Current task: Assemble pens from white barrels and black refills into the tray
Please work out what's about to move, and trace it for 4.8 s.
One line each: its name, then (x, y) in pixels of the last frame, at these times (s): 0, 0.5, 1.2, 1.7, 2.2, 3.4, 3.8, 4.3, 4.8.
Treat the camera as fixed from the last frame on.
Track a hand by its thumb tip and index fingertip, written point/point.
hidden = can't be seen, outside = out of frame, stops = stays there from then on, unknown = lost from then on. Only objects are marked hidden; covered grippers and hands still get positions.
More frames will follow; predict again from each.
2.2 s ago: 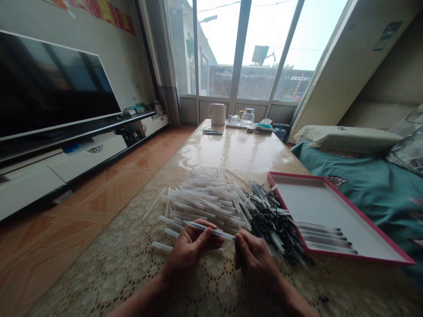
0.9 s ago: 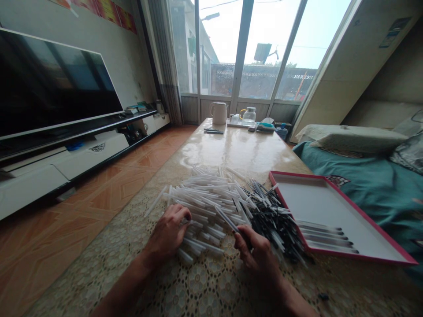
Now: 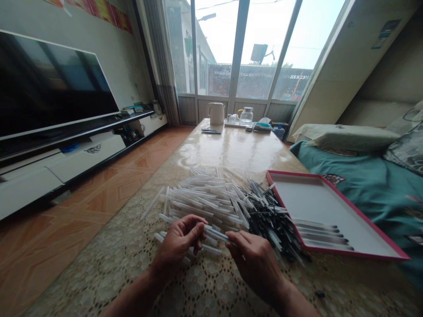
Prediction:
white pen with black tip: (219, 234) (219, 238) (226, 219) (302, 206) (308, 220) (315, 220) stops
white pen barrel: hidden hidden hidden hidden hidden (205, 220) (199, 219) (193, 215) (191, 214)
black pen refill: hidden hidden hidden hidden hidden hidden (272, 213) (253, 208) (225, 227)
left hand: (208, 224)/(206, 225) (210, 229)/(210, 232) (209, 223)/(209, 212) (198, 214)/(198, 207) (197, 214)/(197, 209) (210, 225)/(214, 219) (203, 219)/(205, 220) (198, 216)/(199, 213) (195, 214)/(193, 212)
right hand: (231, 242)/(225, 240) (228, 245)/(232, 259) (235, 228)/(231, 240) (317, 210)/(310, 208) (309, 212)/(301, 209) (228, 228)/(226, 229) (277, 212)/(279, 214) (262, 209)/(261, 210) (233, 233)/(233, 239)

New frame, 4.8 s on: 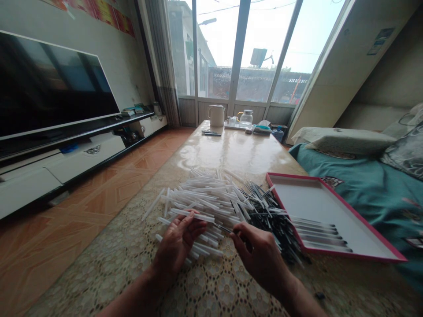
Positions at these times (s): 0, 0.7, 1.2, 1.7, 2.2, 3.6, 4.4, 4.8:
white pen barrel: (192, 216) (212, 235) (202, 221) (202, 222) (204, 223) stops
black pen refill: (226, 228) (231, 243) hidden hidden hidden hidden hidden hidden
small black pen tip: hidden hidden hidden (252, 213) (228, 231) stops
left hand: (197, 215)/(194, 214) (217, 236)/(219, 234) (201, 223)/(199, 217) (205, 222)/(203, 218) (206, 223)/(205, 220) (209, 224)/(207, 222) stops
right hand: (234, 234)/(234, 240) (241, 231)/(237, 236) (265, 218)/(263, 214) (253, 215)/(253, 216) (229, 235)/(231, 233) stops

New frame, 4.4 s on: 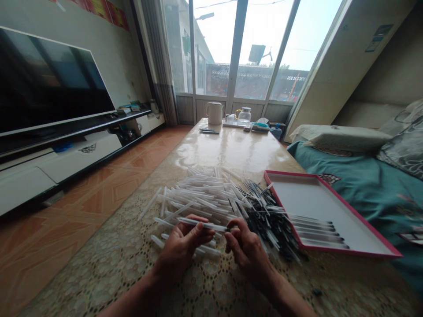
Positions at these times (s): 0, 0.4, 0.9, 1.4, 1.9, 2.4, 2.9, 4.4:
white pen barrel: (202, 224) (203, 224) (203, 226) (204, 226) (205, 228) (207, 234) (224, 214) (214, 232)
left hand: (207, 224)/(206, 223) (206, 225)/(206, 223) (207, 225)/(207, 223) (208, 226)/(208, 225) (210, 229)/(211, 227) (217, 238)/(218, 229) (187, 231)/(194, 224) (205, 221)/(202, 224)
right hand: (226, 232)/(227, 232) (227, 233)/(227, 233) (230, 230)/(229, 243) (229, 228)/(230, 245) (229, 225)/(231, 244) (222, 241)/(217, 243) (232, 228)/(229, 234) (226, 239)/(225, 245)

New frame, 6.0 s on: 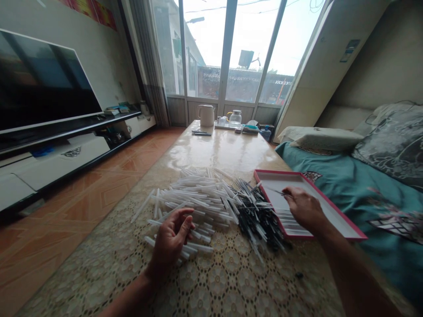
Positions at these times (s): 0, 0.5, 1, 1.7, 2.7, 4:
white pen barrel: (278, 192) (286, 207) stops
white pen barrel: hidden hidden hidden hidden (191, 219) (203, 213)
black pen refill: hidden hidden hidden (246, 205) (224, 208) (224, 210)
left hand: (194, 217)/(193, 212) (192, 215)/(192, 212) (191, 221)/(193, 220) (191, 222)/(194, 223) (187, 219)/(192, 218) (199, 220)/(195, 214)
right hand: (286, 196)/(282, 194) (295, 206)/(286, 206) (249, 214)/(246, 216) (251, 211)/(250, 211) (230, 220)/(227, 227) (221, 225)/(219, 232)

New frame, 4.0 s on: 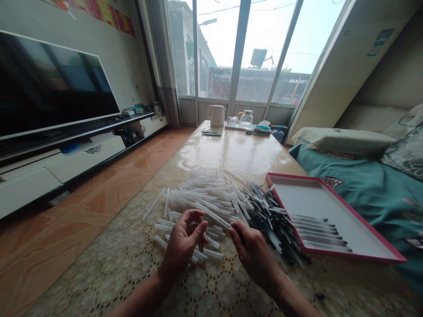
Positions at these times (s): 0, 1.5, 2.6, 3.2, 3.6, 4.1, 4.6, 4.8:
white pen barrel: (213, 216) (201, 220) (202, 223) stops
left hand: (209, 222)/(205, 215) (204, 219)/(205, 217) (207, 223)/(211, 221) (207, 222)/(211, 222) stops
right hand: (231, 229)/(229, 237) (234, 227)/(232, 229) (227, 232)/(228, 228) (228, 232)/(226, 230) (230, 232)/(227, 241) (229, 234)/(227, 240) (227, 231)/(227, 234) (230, 230)/(230, 251)

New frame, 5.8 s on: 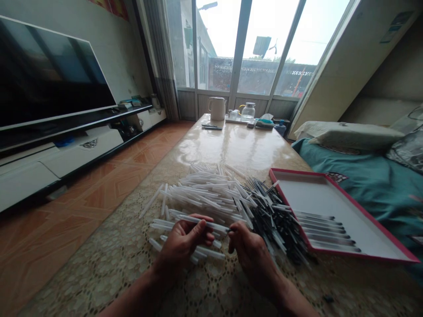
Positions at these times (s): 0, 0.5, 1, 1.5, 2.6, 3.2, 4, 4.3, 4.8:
white pen barrel: (204, 223) (204, 223) (204, 224) (203, 223) (228, 207) (238, 203) (217, 226) (215, 225) (218, 230)
small white end plug: hidden hidden hidden hidden hidden (215, 221) (199, 212) (200, 216) hidden
left hand: (209, 222)/(212, 221) (210, 223)/(213, 221) (210, 223)/(212, 221) (208, 223)/(211, 221) (212, 243)/(218, 242) (211, 223)/(213, 222) (198, 212)/(193, 207) (205, 218)/(204, 214) (211, 224)/(210, 227)
right hand: (232, 232)/(229, 241) (231, 233)/(230, 242) (230, 235)/(228, 237) (230, 234)/(228, 236) (239, 224)/(237, 222) (244, 223)/(241, 216) (230, 240)/(227, 245) (230, 238)/(228, 244) (232, 235)/(233, 243)

